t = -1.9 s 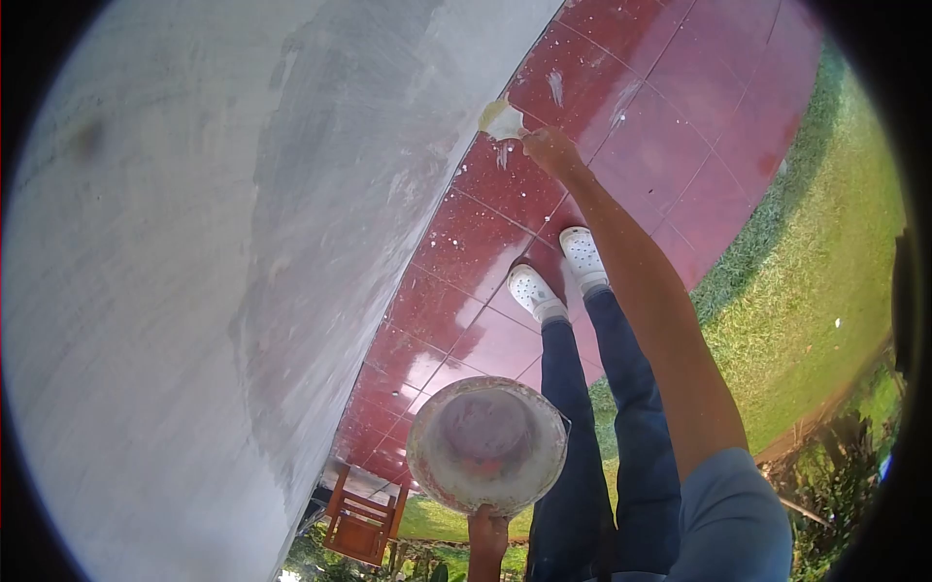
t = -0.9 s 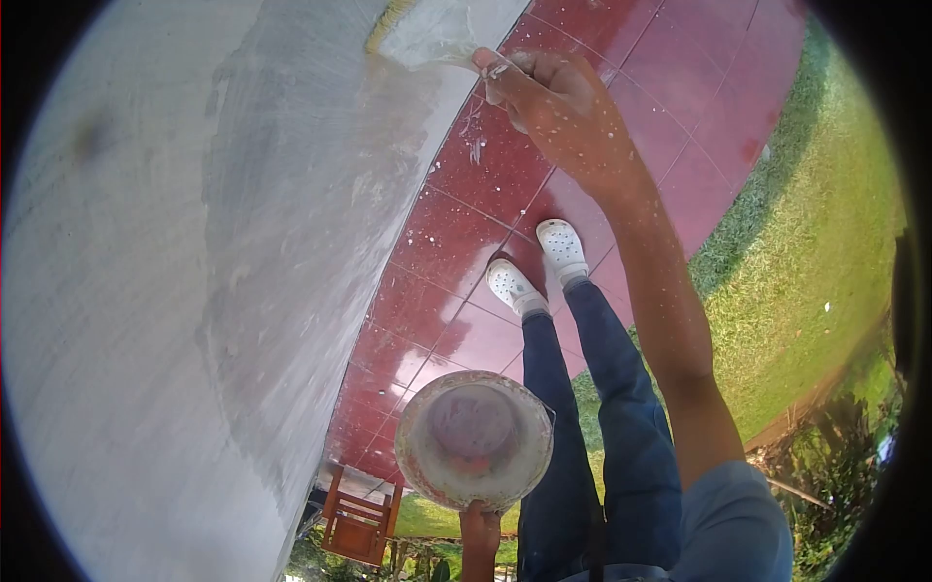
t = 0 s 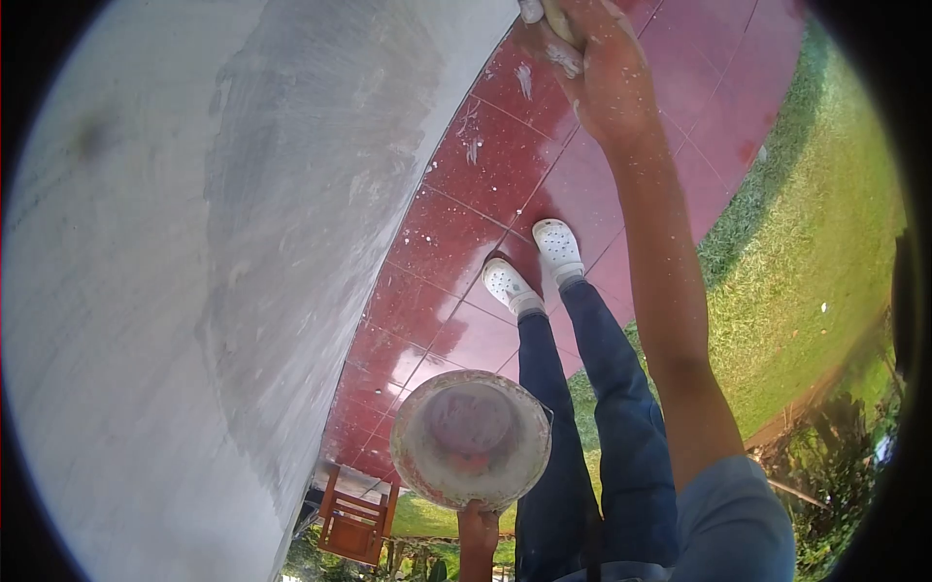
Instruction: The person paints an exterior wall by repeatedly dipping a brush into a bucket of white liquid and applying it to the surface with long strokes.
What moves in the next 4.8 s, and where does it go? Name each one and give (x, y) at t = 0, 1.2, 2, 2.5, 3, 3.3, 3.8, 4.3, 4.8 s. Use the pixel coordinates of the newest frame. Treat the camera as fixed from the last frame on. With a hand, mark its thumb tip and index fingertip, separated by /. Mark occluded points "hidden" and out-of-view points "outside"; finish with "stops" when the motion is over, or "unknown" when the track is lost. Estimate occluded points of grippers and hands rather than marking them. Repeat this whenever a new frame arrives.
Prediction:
paint-stained bucket: (470, 438) (472, 436) (473, 439) (468, 433) (457, 433) (455, 438) (453, 443) (451, 442) (445, 444)
wide paintbrush: (553, 12) outside (476, 40) (458, 152) (415, 137) (449, 159) (416, 167) (385, 231) (421, 172)
left hand: (483, 503)/(473, 480) (486, 502)/(473, 476) (489, 500)/(475, 477) (478, 491)/(473, 475) (466, 491)/(462, 474) (469, 501)/(465, 486) (459, 501)/(458, 497) (461, 499)/(459, 495) (461, 500)/(458, 488)
right hand: (544, 0)/(522, 31) outside/(571, 19) (507, 84)/(505, 124) (468, 150)/(480, 169) (448, 160)/(444, 180) (459, 171)/(474, 185) (434, 183)/(437, 197) (423, 243)/(425, 246) (427, 190)/(438, 208)

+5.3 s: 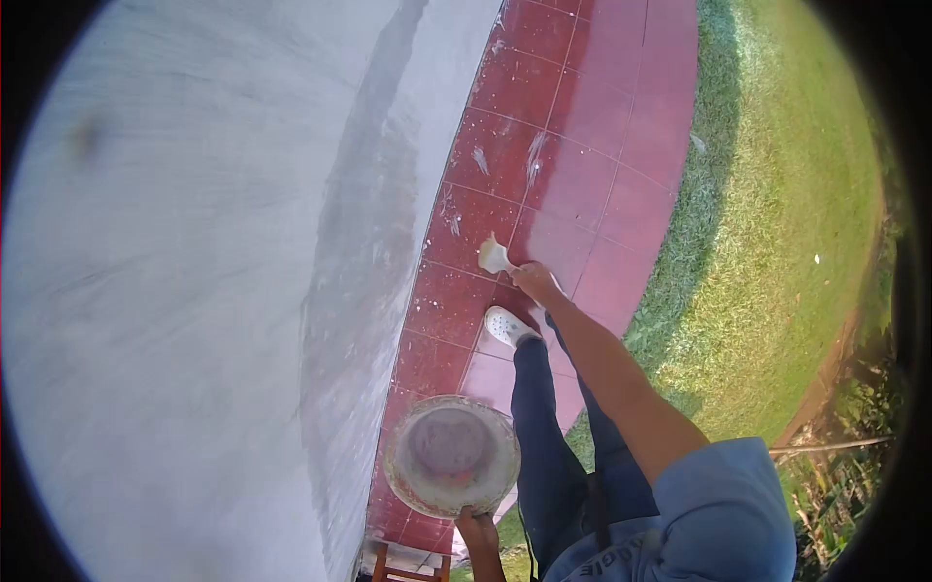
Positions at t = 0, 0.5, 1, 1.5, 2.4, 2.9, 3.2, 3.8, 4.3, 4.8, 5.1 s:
paint-stained bucket: (450, 455) (464, 508) (511, 532) outside outside outside outside outside (732, 543) (762, 513) (748, 513)
wide paintbrush: (497, 258) (567, 204) (678, 121) (614, 42) (808, 531) hidden hidden outside (761, 540) (730, 468) (768, 492)
left hand: (475, 506)/(461, 488) (483, 529)/(469, 530) (566, 541)/(564, 525) outside/(600, 574) outside outside outside outside (747, 551)/(690, 565) (765, 535)/(709, 546) (762, 536)/(715, 527)
right hand: (515, 270)/(522, 278) (776, 337)/(774, 340) (707, 125)/(711, 134) unknown

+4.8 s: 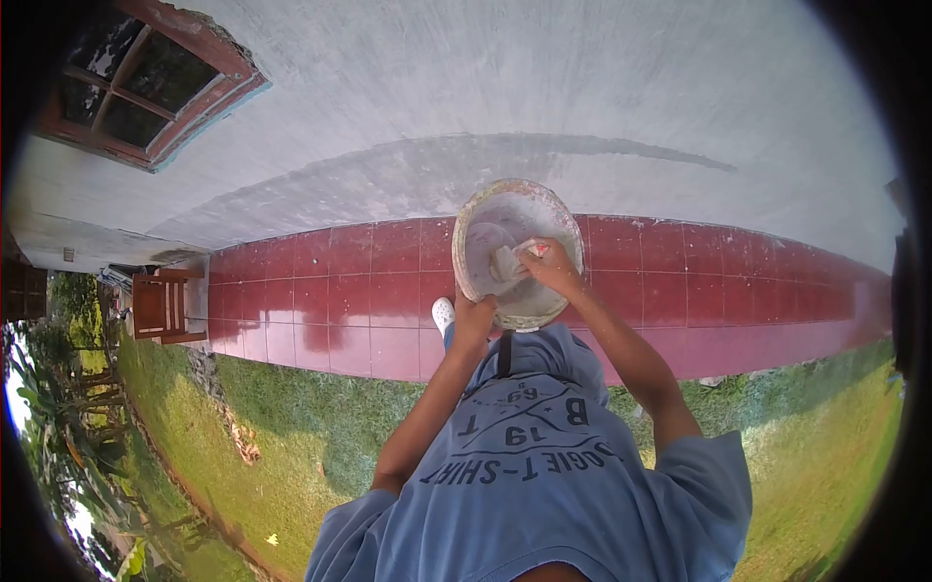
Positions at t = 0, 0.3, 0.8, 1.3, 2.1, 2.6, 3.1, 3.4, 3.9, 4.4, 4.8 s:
paint-stained bucket: (515, 253) (512, 251) (493, 246) (481, 227) (452, 237) (440, 239) (432, 242) (433, 244) (433, 242) (438, 241) (445, 236)
wide paintbrush: (513, 260) (524, 247) (542, 252) (545, 252) (582, 172) (584, 177) (567, 207) (575, 173) (563, 206) (581, 181) (595, 178)
left hand: (492, 299)/(481, 269) (492, 297)/(487, 271) (464, 281)/(469, 268) (441, 243)/(451, 227) (431, 235)/(427, 229) (414, 236)/(415, 234) (407, 239)/(410, 237) (407, 240)/(409, 238) (410, 240)/(410, 234) (415, 236)/(412, 231) (426, 232)/(421, 227)
right hand: (520, 258)/(518, 252) (564, 239)/(549, 238) (583, 268)/(564, 259) (545, 296)/(545, 272) (582, 182)/(579, 183) (583, 186)/(580, 188) (567, 206)/(562, 211) (575, 184)/(569, 189) (562, 210)/(558, 218) (581, 190)/(574, 191) (594, 187)/(588, 195)

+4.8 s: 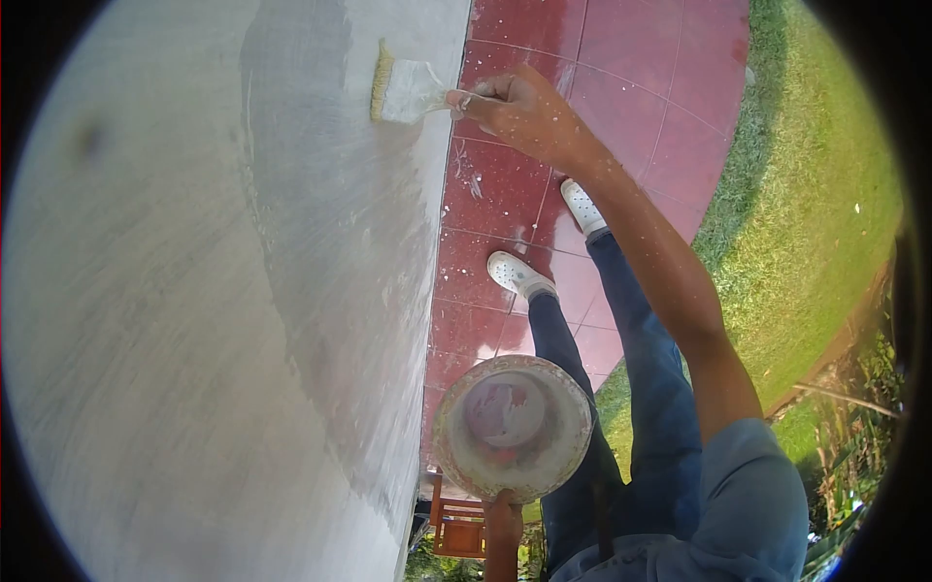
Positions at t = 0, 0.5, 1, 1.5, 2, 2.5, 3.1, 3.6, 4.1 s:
wide paintbrush: (415, 90) (469, 83) (429, 74) outside (425, 22) (490, 64) (447, 24) outside (369, 25)
left hand: (513, 492)/(496, 473) (514, 493)/(497, 476) (514, 495)/(497, 476) (521, 495)/(515, 485) (529, 494)/(523, 482) (524, 488)/(511, 472) (529, 489)/(506, 464) (532, 486)/(511, 463) (533, 488)/(515, 466)
right hand: (455, 101)/(473, 118) (483, 91)/(498, 104) (460, 82)/(455, 98) outside/(484, 24) (464, 32)/(485, 55) (493, 59)/(516, 71) (474, 32)/(487, 61) outside/(461, 0) (453, 36)/(455, 64)

